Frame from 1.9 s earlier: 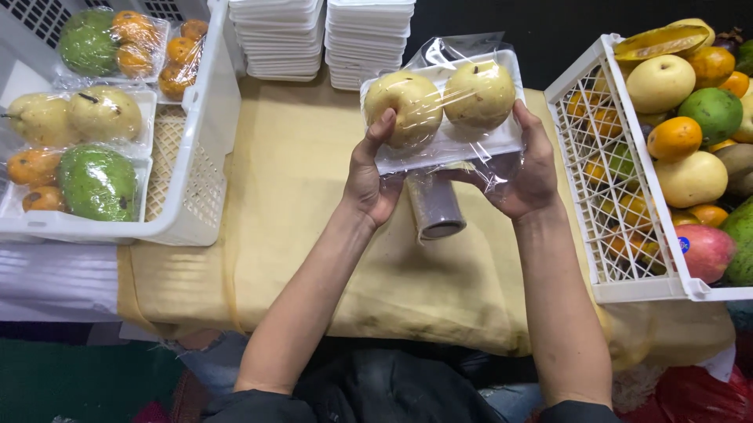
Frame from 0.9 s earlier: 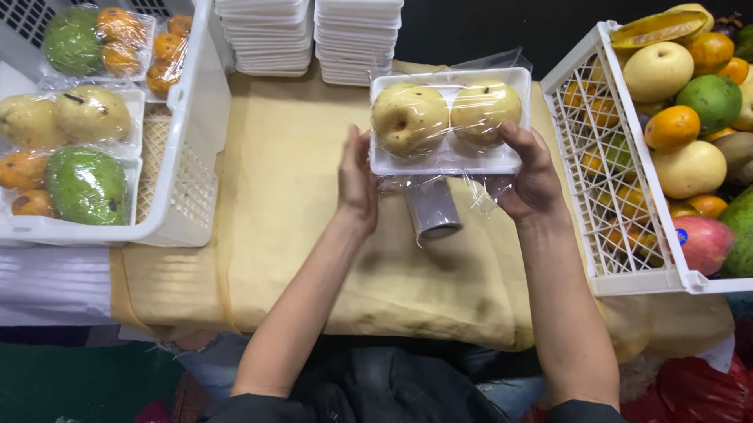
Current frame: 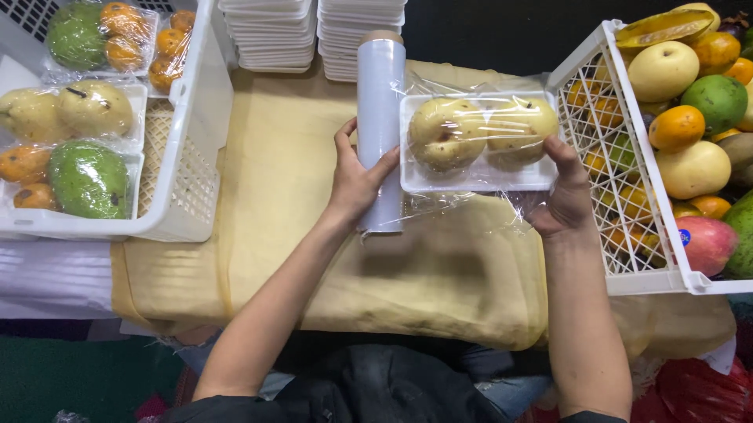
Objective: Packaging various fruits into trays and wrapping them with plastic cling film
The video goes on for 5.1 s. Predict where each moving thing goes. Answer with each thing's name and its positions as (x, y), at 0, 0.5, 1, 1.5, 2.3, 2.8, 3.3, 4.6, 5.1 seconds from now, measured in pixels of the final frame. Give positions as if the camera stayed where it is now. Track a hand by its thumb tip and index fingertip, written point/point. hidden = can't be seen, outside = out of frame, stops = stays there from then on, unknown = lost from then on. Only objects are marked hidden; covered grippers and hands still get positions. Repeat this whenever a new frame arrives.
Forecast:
white foam tray with two yellow pears: (480, 141) (464, 160) (460, 169) (460, 169) (460, 169) (460, 169) (460, 169) (398, 158) (397, 162)
roll of cling film: (380, 133) (380, 147) (388, 146) (386, 146) (384, 145) (384, 151) (389, 136) (347, 102) (334, 107)
left hand: (399, 148)/(353, 121) (403, 156)/(358, 134) (406, 159)/(368, 132) (404, 164)/(367, 134) (400, 164)/(367, 134) (401, 161)/(365, 133) (390, 126)/(375, 121) (336, 102)/(341, 97) (304, 106)/(330, 101)
right hand: (548, 135)/(514, 109) (513, 148)/(481, 138) (505, 161)/(524, 143) (409, 231)/(408, 213) (391, 239)/(395, 238) (412, 215)/(418, 223) (420, 219)/(418, 224) (424, 152)/(449, 134) (319, 100)/(350, 103)

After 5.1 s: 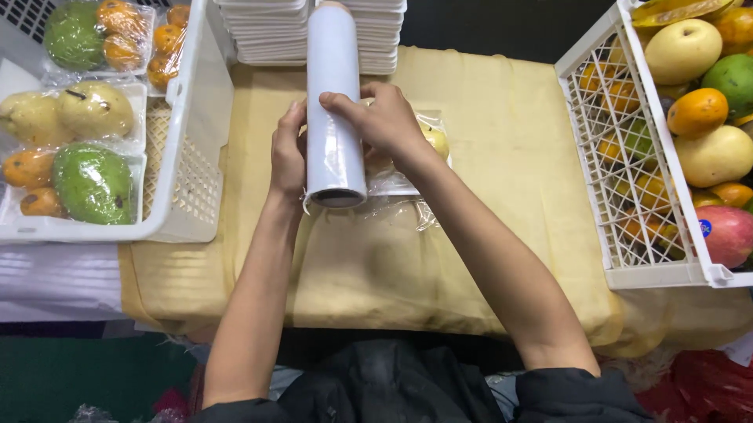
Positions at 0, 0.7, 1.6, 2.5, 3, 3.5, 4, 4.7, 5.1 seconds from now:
white foam tray with two yellow pears: (406, 159) (406, 159) (406, 159) (406, 159) (410, 163) (414, 159) (371, 153) (362, 154) (362, 154)
roll of cling film: (334, 106) (341, 100) (422, 92) (478, 111) (480, 112) (493, 113) (450, 106) (430, 118) (430, 121)
left hand: (304, 103)/(332, 96) (302, 132)/(357, 113) (366, 144)/(364, 108) (382, 148)/(374, 115) (388, 143)/(347, 126) (411, 127)/(371, 115) (342, 128)/(332, 114) (399, 143)/(397, 101) (387, 210)/(417, 158)
right hand: (320, 97)/(352, 98) (317, 100)/(336, 103) (402, 90)/(433, 60) (453, 113)/(477, 95) (464, 113)/(477, 100) (478, 114)/(488, 104) (439, 103)/(448, 91) (413, 111)/(437, 98) (413, 112)/(435, 101)

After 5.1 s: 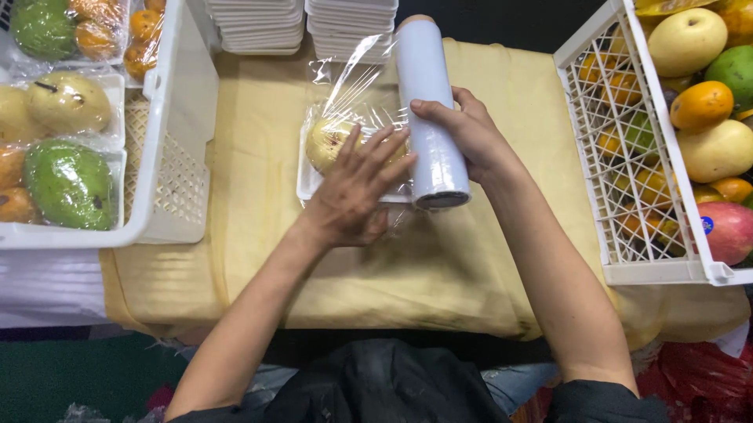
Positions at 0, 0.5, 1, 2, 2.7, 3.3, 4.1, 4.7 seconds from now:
roll of cling film: (431, 114) (432, 115) (433, 110) (447, 106) (467, 120) (469, 125) (470, 128) (484, 132)
left hand: (385, 208)/(418, 155) (403, 191)/(403, 195) (403, 222)/(384, 211) (402, 198)/(378, 234) (387, 143)/(388, 106) (446, 209)/(445, 198) (443, 205)/(435, 200) (438, 220)/(427, 210)
right hand: (413, 105)/(435, 92) (415, 107)/(432, 92) (410, 107)/(439, 86) (430, 103)/(450, 83) (445, 129)/(469, 90) (454, 127)/(466, 97) (453, 124)/(468, 91) (474, 135)/(506, 87)

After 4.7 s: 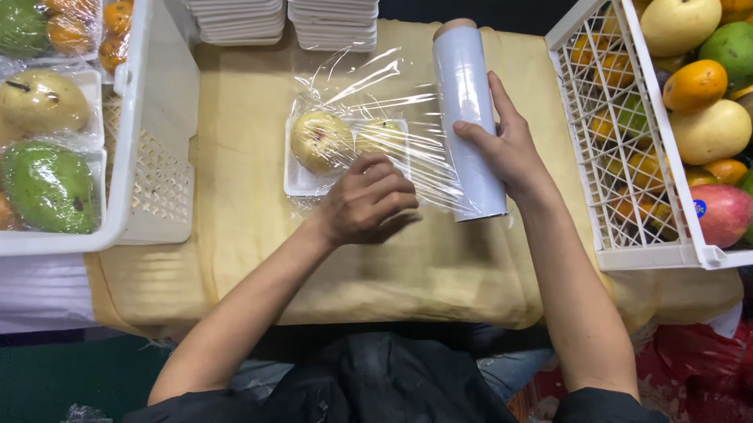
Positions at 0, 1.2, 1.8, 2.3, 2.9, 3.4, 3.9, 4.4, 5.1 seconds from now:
roll of cling film: (469, 121) (507, 141) (509, 137) (513, 135) (510, 141) (510, 141) (507, 140) (509, 140) (515, 141)
left hand: (423, 214)/(412, 204) (422, 187)/(423, 113) (469, 125)/(479, 110) (456, 138)/(482, 134) (456, 124)/(485, 120) (493, 180)/(488, 163) (496, 202)/(485, 191) (453, 222)/(459, 217) (481, 133)/(494, 121)
right hand: (459, 124)/(491, 73) (495, 136)/(500, 109) (512, 137)/(505, 113) (517, 139)/(506, 135) (514, 147)/(499, 168) (499, 138)/(527, 106) (498, 139)/(523, 108) (503, 137)/(526, 106) (510, 134)/(520, 105)

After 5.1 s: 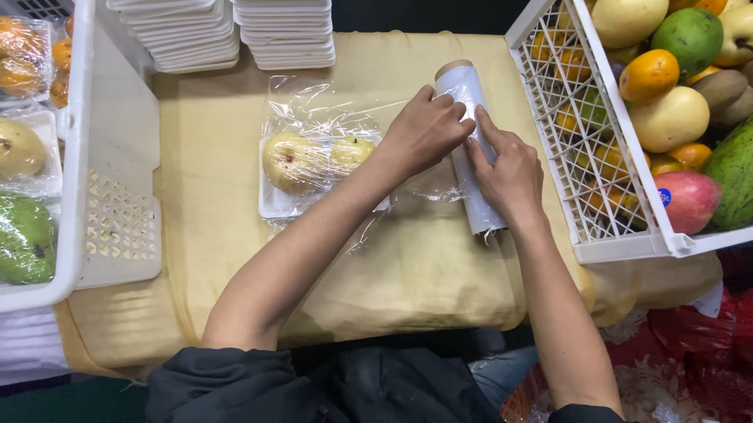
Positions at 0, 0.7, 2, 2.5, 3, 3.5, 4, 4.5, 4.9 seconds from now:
roll of cling film: (473, 148) (475, 149) (491, 151) (548, 159) stops
left hand: (445, 138)/(456, 126) (443, 105)/(459, 90) (417, 42)/(426, 43) (419, 43)/(425, 42) (433, 42)/(423, 39) (424, 121)/(390, 128) (408, 89)/(396, 93) (398, 127)/(388, 134) (399, 109)/(386, 120)
right hand: (470, 140)/(478, 110) (469, 141)/(477, 107) (489, 139)/(504, 104) (519, 144)/(518, 113) (416, 117)/(424, 129) (434, 164)/(429, 167) (437, 188)/(434, 191) (441, 197)/(436, 195) (435, 196)/(438, 181)

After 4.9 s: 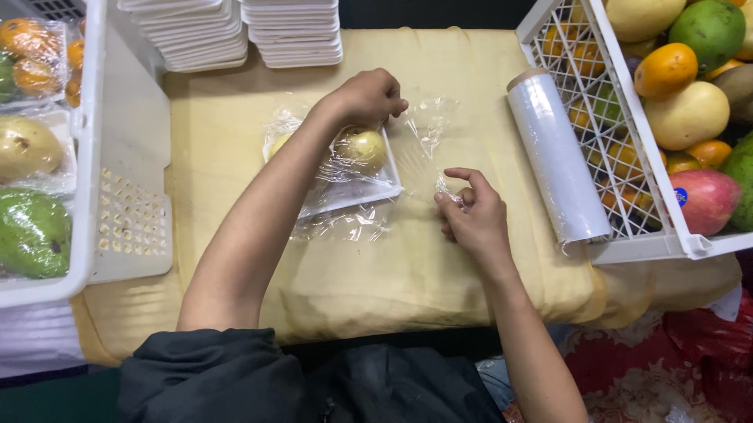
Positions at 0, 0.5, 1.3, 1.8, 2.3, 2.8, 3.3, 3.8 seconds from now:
white foam tray with two yellow pears: (334, 167) (334, 167) (333, 168) (330, 172) (323, 177) (327, 179) (324, 186) (324, 192)
left hand: (404, 105)/(392, 117) (402, 112)/(391, 118) (382, 96)/(387, 92) (300, 68)/(283, 69) (278, 129)/(275, 116) (285, 127)/(285, 122) (284, 148)/(305, 138) (283, 144)/(303, 147)
right hand: (440, 194)/(444, 178) (399, 162)/(431, 105) (361, 166)/(405, 110) (359, 173)/(398, 114) (354, 185)/(387, 114) (366, 125)/(369, 132) (370, 131)/(364, 122) (313, 141)/(358, 171)

